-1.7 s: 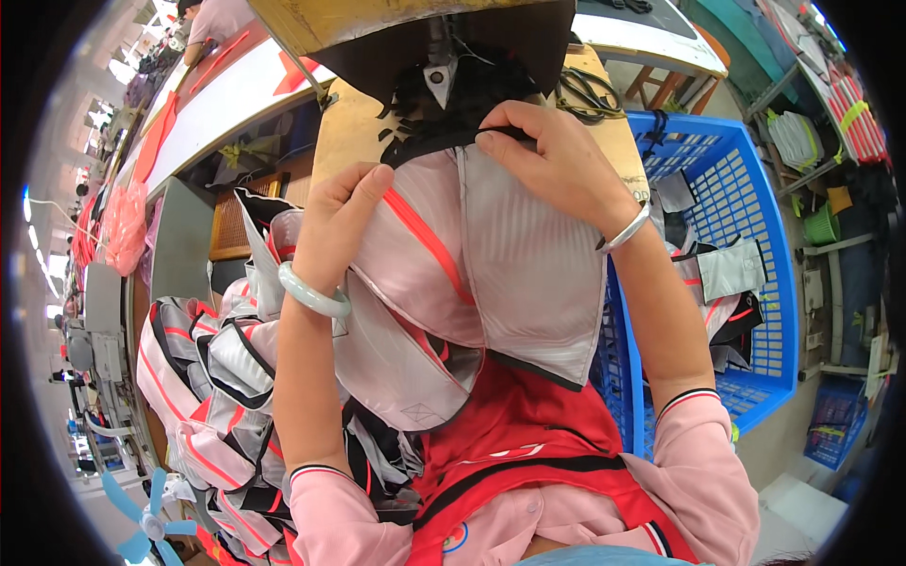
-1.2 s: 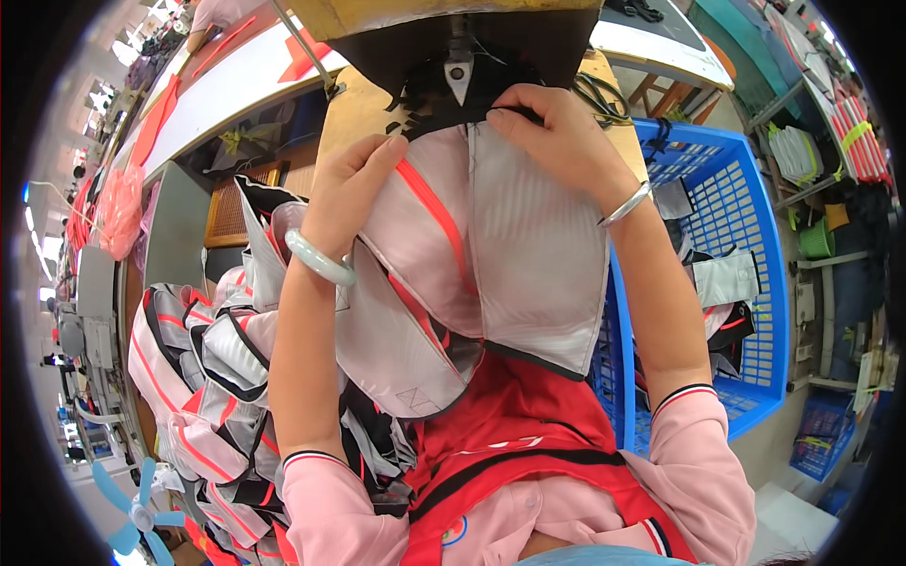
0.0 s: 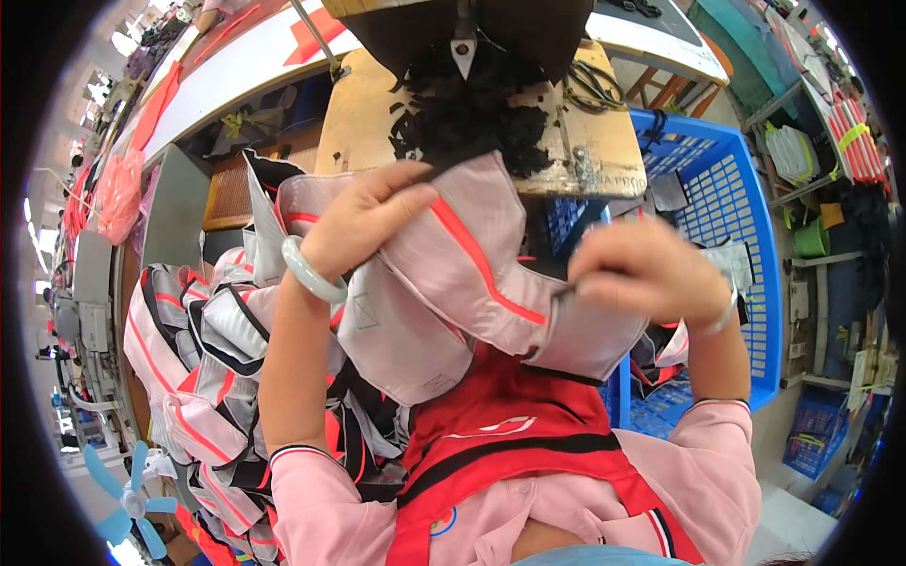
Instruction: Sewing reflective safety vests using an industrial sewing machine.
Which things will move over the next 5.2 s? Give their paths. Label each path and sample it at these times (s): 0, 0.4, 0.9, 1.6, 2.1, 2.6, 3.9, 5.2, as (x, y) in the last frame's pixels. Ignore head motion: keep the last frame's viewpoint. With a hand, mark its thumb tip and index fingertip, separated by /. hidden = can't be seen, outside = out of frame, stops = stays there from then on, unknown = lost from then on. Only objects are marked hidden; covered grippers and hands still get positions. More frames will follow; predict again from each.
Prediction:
gray vest piece with orange stripes: (474, 262) (570, 354) (639, 320) (672, 306) (643, 299) (647, 316) (585, 342) (605, 329)
gray vest piece with orange stripes: (396, 340) (454, 403) (492, 336) (526, 323) (508, 317) (454, 258) (401, 310) (454, 305)
gray vest piece with orange stripes: hidden hidden hidden hidden hidden (339, 433) (312, 429) (312, 429)
left hand: (428, 196)/(438, 180) (512, 337)/(539, 304) (416, 454)/(407, 441) (427, 450)/(416, 446) (413, 449)/(414, 449) (325, 422)/(329, 420) (462, 336)/(477, 323) (522, 327)/(540, 306)
right hand: (586, 289)/(579, 277) (593, 328)/(598, 282) (693, 282)/(690, 268) (731, 259)/(736, 228) (696, 256)/(699, 223) (715, 307)/(721, 279) (617, 314)/(612, 297) (564, 364)/(564, 336)

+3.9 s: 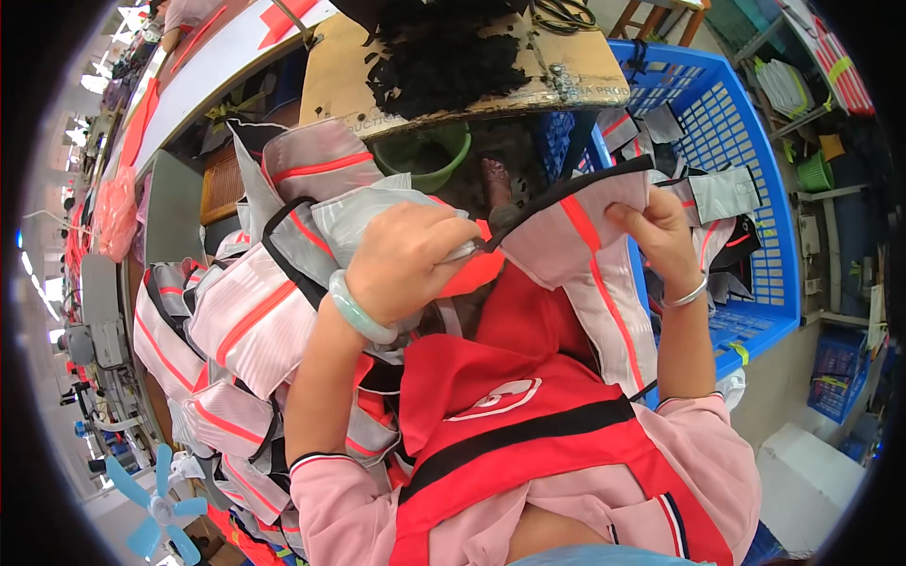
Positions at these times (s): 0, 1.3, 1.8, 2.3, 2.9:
gray vest piece with orange stripes: (587, 248) (604, 226) (627, 352) (648, 328) (540, 211)
gray vest piece with orange stripes: (389, 233) (440, 213) (444, 264) (516, 244) (395, 193)
left hand: (456, 254)/(469, 236) (515, 232)/(529, 204) (503, 374)/(516, 355) (551, 346)/(536, 288) (425, 147)/(416, 151)
right hand: (615, 214)/(607, 196) (568, 270)/(562, 240) (558, 360)/(560, 320) (660, 331)/(685, 326) (507, 115)/(507, 110)

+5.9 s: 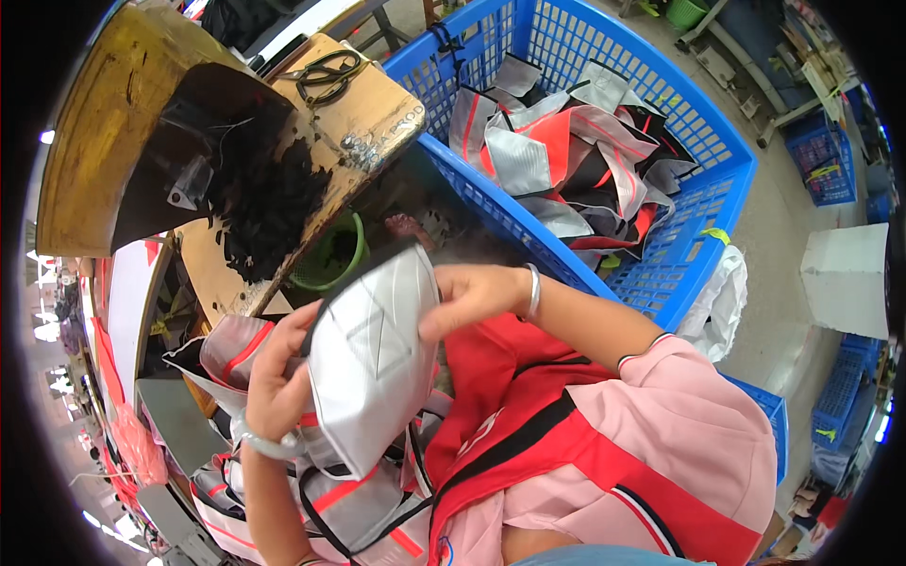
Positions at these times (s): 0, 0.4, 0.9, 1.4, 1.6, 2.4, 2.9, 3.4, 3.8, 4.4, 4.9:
gray vest piece with orange stripes: (368, 361) (377, 366) (371, 382) (352, 355) (326, 345) (285, 304) (275, 291) (301, 338) (305, 313) (300, 303) (308, 312)
left hand: (326, 367)/(331, 334) (343, 324)/(338, 305) (353, 330)/(341, 303) (316, 299)/(321, 286) (279, 288)/(284, 276) (210, 223)/(225, 221) (193, 227)/(207, 220) (232, 240)/(242, 236) (222, 226)/(231, 225) (209, 217)/(218, 213) (225, 242)/(230, 233)
right hand: (420, 335)/(391, 333) (339, 329)/(329, 267) (363, 311)/(357, 295) (317, 265)/(317, 257) (309, 253)/(311, 236) (229, 199)/(240, 196) (222, 178)/(232, 174) (232, 220)/(243, 217) (225, 204)/(236, 204) (214, 194)/(221, 198) (245, 171)/(250, 160)

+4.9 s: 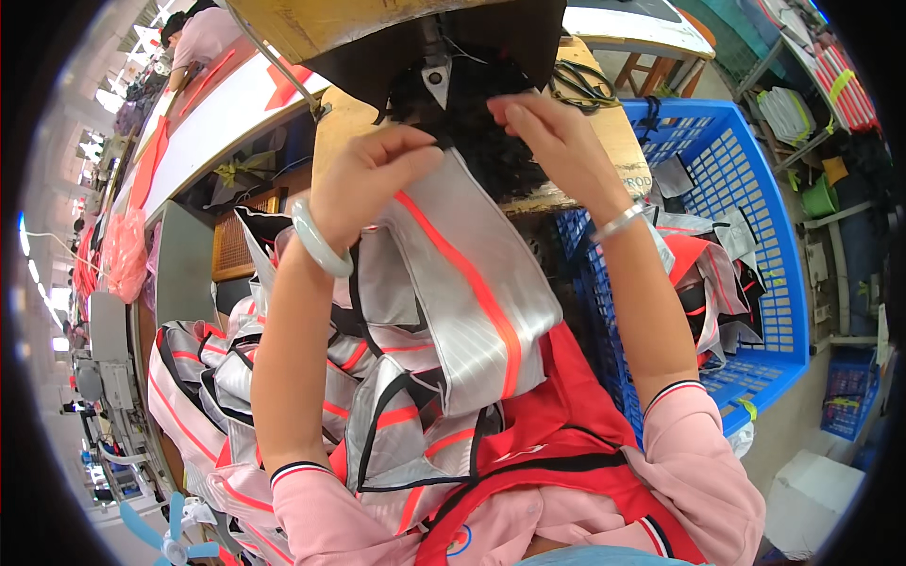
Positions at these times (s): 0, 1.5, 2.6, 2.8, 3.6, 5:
gray vest piece with orange stripes: (467, 283) (474, 254) (506, 312) (502, 330) (456, 256) (526, 299)
gray vest piece with orange stripes: (411, 439) (411, 439) (411, 439) (411, 439) (397, 415) (434, 427)
left hand: (431, 158)/(432, 152) (415, 135)/(411, 139) (462, 293)/(475, 272) (474, 295)/(481, 288) (426, 169)/(413, 173) (567, 418)/(576, 375)
right hand: (502, 115)/(500, 106) (474, 120)/(474, 120) (576, 254)/(553, 225) (577, 238)/(577, 175) (489, 143)/(497, 138) (552, 293)/(530, 258)

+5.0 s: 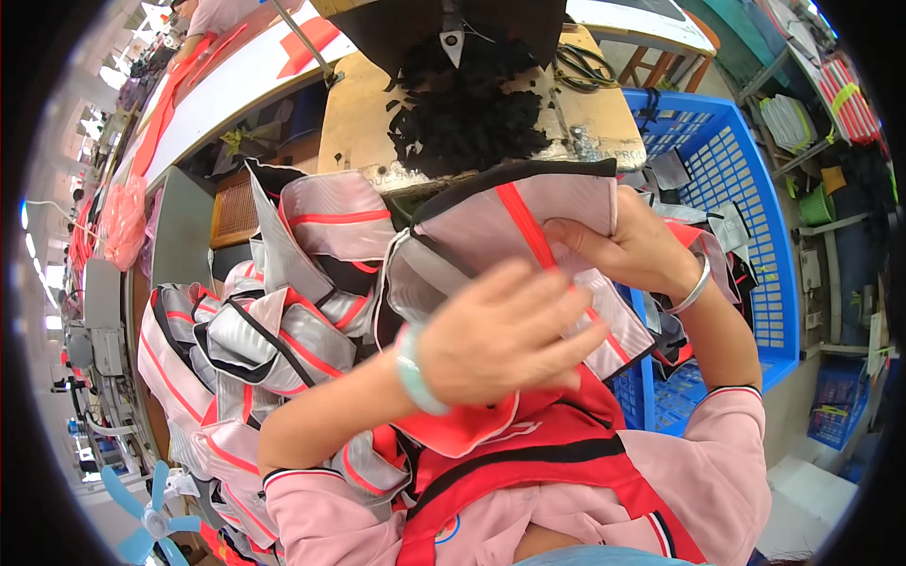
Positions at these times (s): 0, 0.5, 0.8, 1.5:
gray vest piece with orange stripes: (531, 241) (588, 300) (609, 286) (598, 280)
gray vest piece with orange stripes: (439, 347) (466, 419) (485, 384) (507, 356)
left hand: (568, 363)/(578, 315) (483, 328)/(489, 239) (518, 290)/(524, 258) (498, 286)/(501, 272)
right hand: (556, 235)/(536, 203) (627, 269)/(610, 244) (644, 258)/(633, 242) (634, 250)/(630, 217)

